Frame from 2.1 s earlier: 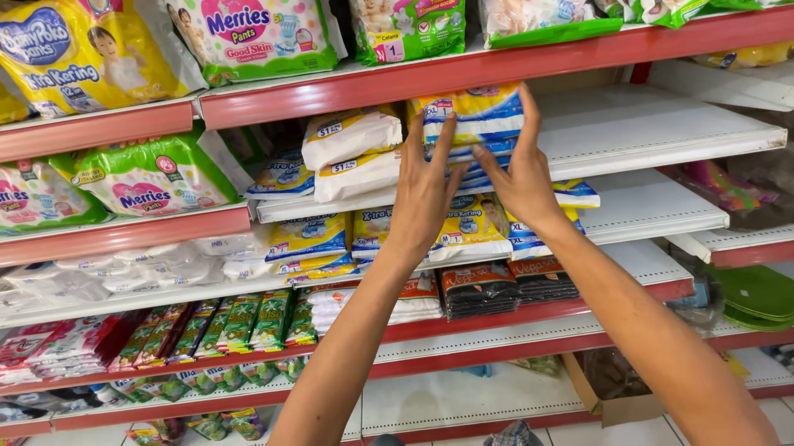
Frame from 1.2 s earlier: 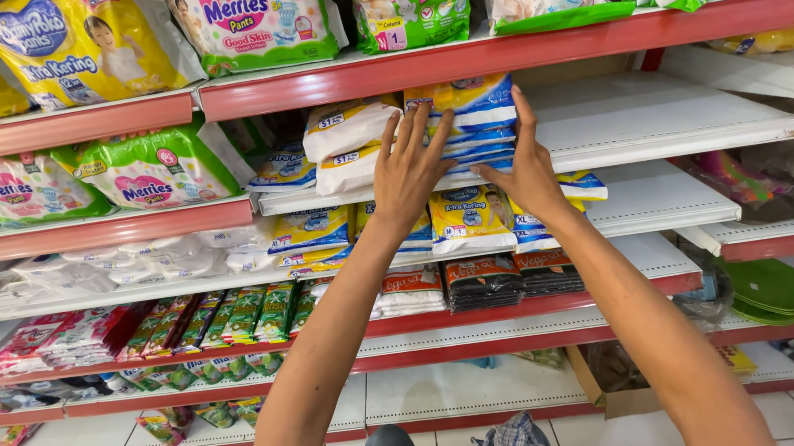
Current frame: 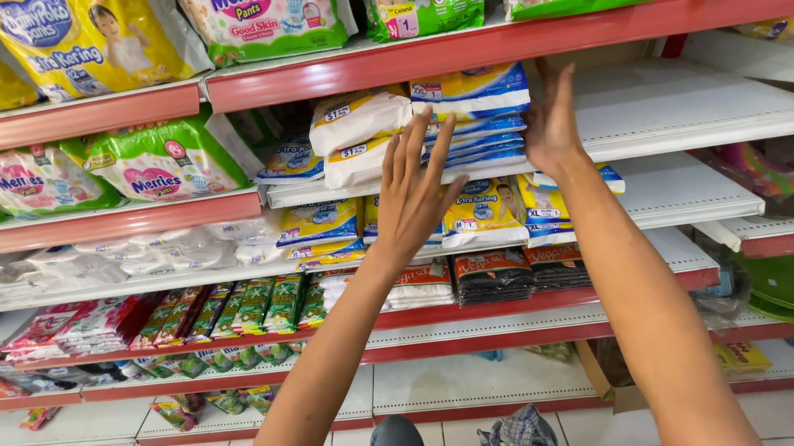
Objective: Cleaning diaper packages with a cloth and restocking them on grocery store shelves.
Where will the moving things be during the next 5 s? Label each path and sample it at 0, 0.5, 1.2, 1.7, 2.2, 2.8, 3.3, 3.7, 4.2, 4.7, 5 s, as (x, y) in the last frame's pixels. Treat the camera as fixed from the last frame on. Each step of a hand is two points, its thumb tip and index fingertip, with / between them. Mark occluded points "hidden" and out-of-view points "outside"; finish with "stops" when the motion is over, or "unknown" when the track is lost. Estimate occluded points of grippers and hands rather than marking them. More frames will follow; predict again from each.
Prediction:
stack of blue and yellow diaper packs: (471, 115) (447, 143) (447, 143) (447, 143) (447, 143) hidden hidden hidden hidden hidden hidden
bundle of yellow MamyPoko diaper packs: (321, 230) (321, 230) (307, 233) (295, 264) (363, 425) outside (411, 444) (392, 395) (456, 411) (405, 413) (416, 415)
grey checkered cloth: (520, 429) (520, 429) (469, 443) (468, 438) (412, 400) (412, 400) (412, 400) (448, 369) (358, 360) (367, 330) (350, 347)
left hand: (463, 184)/(447, 129) outside (318, 221)/(319, 251) (320, 293)/(306, 284) outside outside/(354, 414) (396, 428)/(380, 399) (391, 418)/(395, 402) outside/(437, 445) (404, 438)/(408, 416) (401, 420)/(415, 399)
right hand: (577, 67)/(534, 62) (543, 431)/(549, 409) outside/(501, 432) outside/(512, 425) (424, 418)/(399, 420) (457, 437)/(431, 442) (458, 430)/(433, 442) (503, 396)/(501, 382) (385, 436)/(384, 398) (452, 364)/(462, 335) (388, 394)/(388, 346)

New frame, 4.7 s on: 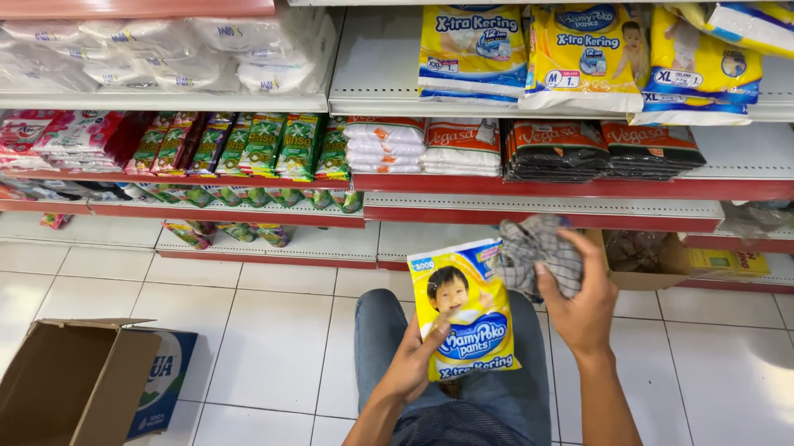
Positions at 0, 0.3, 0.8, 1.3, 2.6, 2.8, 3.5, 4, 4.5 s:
bundle of yellow MamyPoko diaper packs: (464, 310) (478, 314) (465, 250) (452, 249) (444, 269) (440, 259) (461, 262) (436, 259) (437, 274)
grey checkered cloth: (538, 255) (474, 265) (453, 303) (461, 314) (510, 280) (514, 315) (442, 309) (436, 323) (489, 305)
left hand: (446, 324)/(450, 301) (445, 306)/(460, 285) (394, 266)/(453, 265) (402, 263)/(443, 251) (405, 264)/(449, 253) (386, 248)/(434, 237) (403, 277)/(464, 271) (375, 269)/(448, 257) (378, 277)/(454, 261)
right hand: (534, 268)/(557, 237) (451, 291)/(464, 238) (435, 355)/(433, 307) (438, 364)/(442, 313) (498, 275)/(505, 245) (506, 298)/(508, 275) (449, 333)/(464, 288) (428, 361)/(428, 317) (485, 298)/(495, 264)

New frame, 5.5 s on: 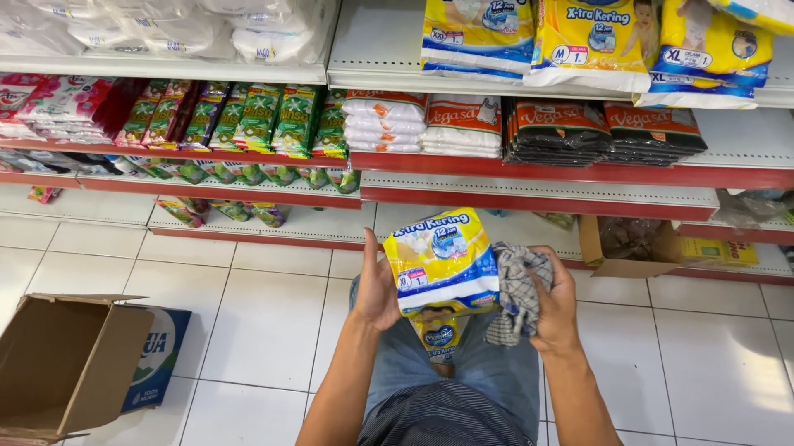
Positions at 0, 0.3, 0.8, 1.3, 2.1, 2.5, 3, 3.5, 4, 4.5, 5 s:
bundle of yellow MamyPoko diaper packs: (442, 266) (449, 272) (446, 268) (472, 288) (480, 262) (449, 270) (446, 261) (442, 265) (469, 257) (458, 248) (438, 263)
grey checkered cloth: (519, 290) (531, 260) (525, 301) (567, 257) (434, 283) (481, 260) (491, 262) (495, 275) (524, 255) (433, 299) (477, 257)
left hand: (364, 235)/(433, 234) (378, 241)/(439, 236) (364, 231)/(432, 230) (427, 262)/(462, 263) (391, 252)/(452, 255) (384, 252)/(459, 246) (365, 243)/(445, 228) (349, 236)/(430, 217) (403, 266)/(468, 257) (373, 249)/(446, 246) (371, 258)/(450, 244)
right hand: (522, 271)/(521, 255) (543, 251)/(553, 230) (511, 289)/(510, 284) (582, 254)/(586, 240) (407, 323)/(415, 266) (459, 284)/(481, 239) (470, 290)/(492, 245) (483, 287)/(501, 236) (511, 245)/(536, 221) (429, 341)/(424, 303) (468, 267)/(477, 234)

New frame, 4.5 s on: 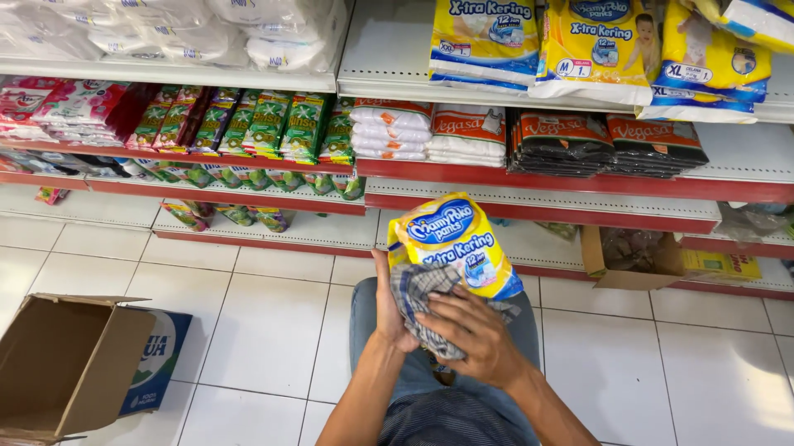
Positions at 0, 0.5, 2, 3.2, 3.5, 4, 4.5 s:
bundle of yellow MamyPoko diaper packs: (457, 254) (437, 268) (483, 269) (453, 291) (466, 291) (461, 256) (454, 286)
grey checkered cloth: (432, 304) (475, 262) (445, 292) (517, 297) (527, 267) (436, 286) (473, 246)
left hand: (373, 255)/(444, 252) (371, 263)/(448, 249) (425, 279)/(457, 274) (388, 251)/(443, 245) (431, 285)/(460, 276) (369, 251)/(431, 247) (396, 259)/(457, 248)
right hand: (428, 346)/(423, 307) (467, 272)/(475, 239) (424, 337)/(435, 280) (501, 306)/(506, 262) (505, 257)/(533, 230) (421, 335)/(420, 289) (448, 272)/(461, 232)

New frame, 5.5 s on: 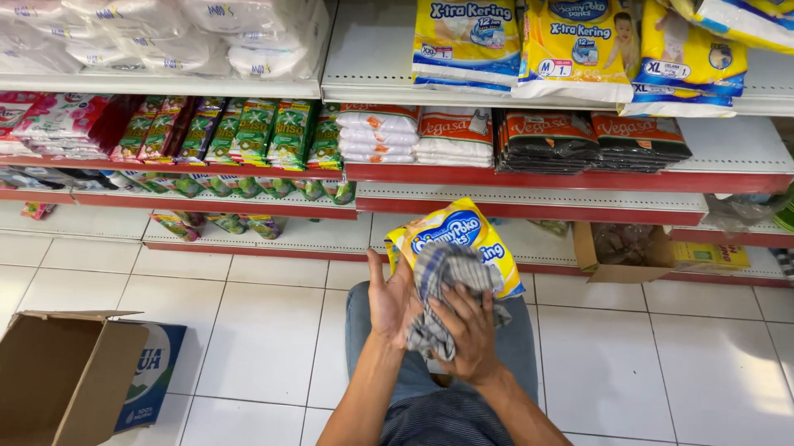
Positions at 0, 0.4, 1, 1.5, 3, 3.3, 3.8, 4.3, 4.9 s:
bundle of yellow MamyPoko diaper packs: (457, 251) (441, 279) (458, 276) (494, 272) (465, 296) (471, 297) (474, 261) (484, 258) (445, 256)
grey checkered cloth: (447, 291) (480, 256) (517, 267) (449, 291) (530, 266) (524, 239) (441, 269) (441, 269) (457, 274)
left hand: (364, 251)/(423, 230) (363, 260)/(429, 238) (399, 280)/(449, 274) (394, 270)/(461, 279) (442, 296)/(463, 287) (432, 281)/(456, 272) (382, 249)/(444, 245) (392, 257)/(447, 250) (403, 252)/(436, 238)
right hand: (427, 341)/(436, 300) (470, 259)/(482, 224) (516, 249)/(521, 228) (440, 314)/(458, 263) (522, 255)/(540, 234) (517, 238)/(547, 217) (423, 334)/(419, 279) (431, 319)/(428, 270) (433, 331)/(456, 275)

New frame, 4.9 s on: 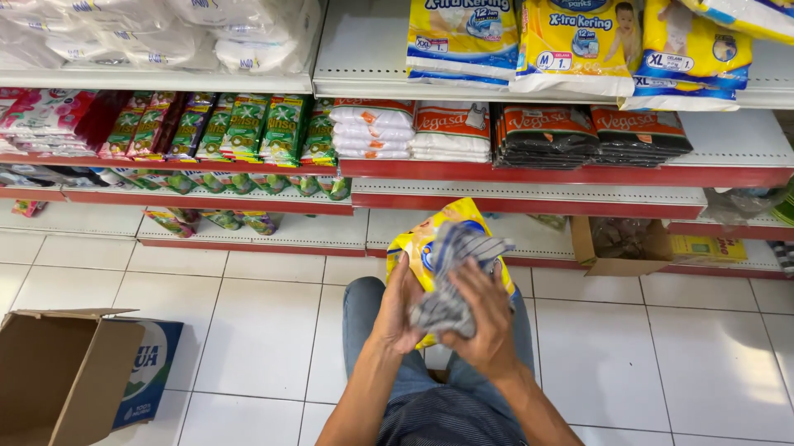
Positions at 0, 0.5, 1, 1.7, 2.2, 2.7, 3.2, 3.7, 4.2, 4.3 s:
bundle of yellow MamyPoko diaper packs: (444, 254) (450, 274) (469, 287) (488, 261) (512, 262) (510, 257) (509, 256) (508, 257) (503, 254) (503, 252)
grey checkered cloth: (457, 273) (509, 302) (537, 256) (451, 270) (486, 276) (480, 276) (480, 276) (477, 278) stops
left hand: (401, 250)/(435, 235) (389, 247)/(426, 232) (463, 305)/(470, 305) (421, 264)/(442, 263) (446, 265)/(462, 260) (443, 267)/(460, 261) (442, 268)/(458, 263) stops
right hand: (432, 331)/(455, 273) (505, 299)/(519, 270) (525, 252)/(558, 234) (474, 339)/(472, 307) unknown

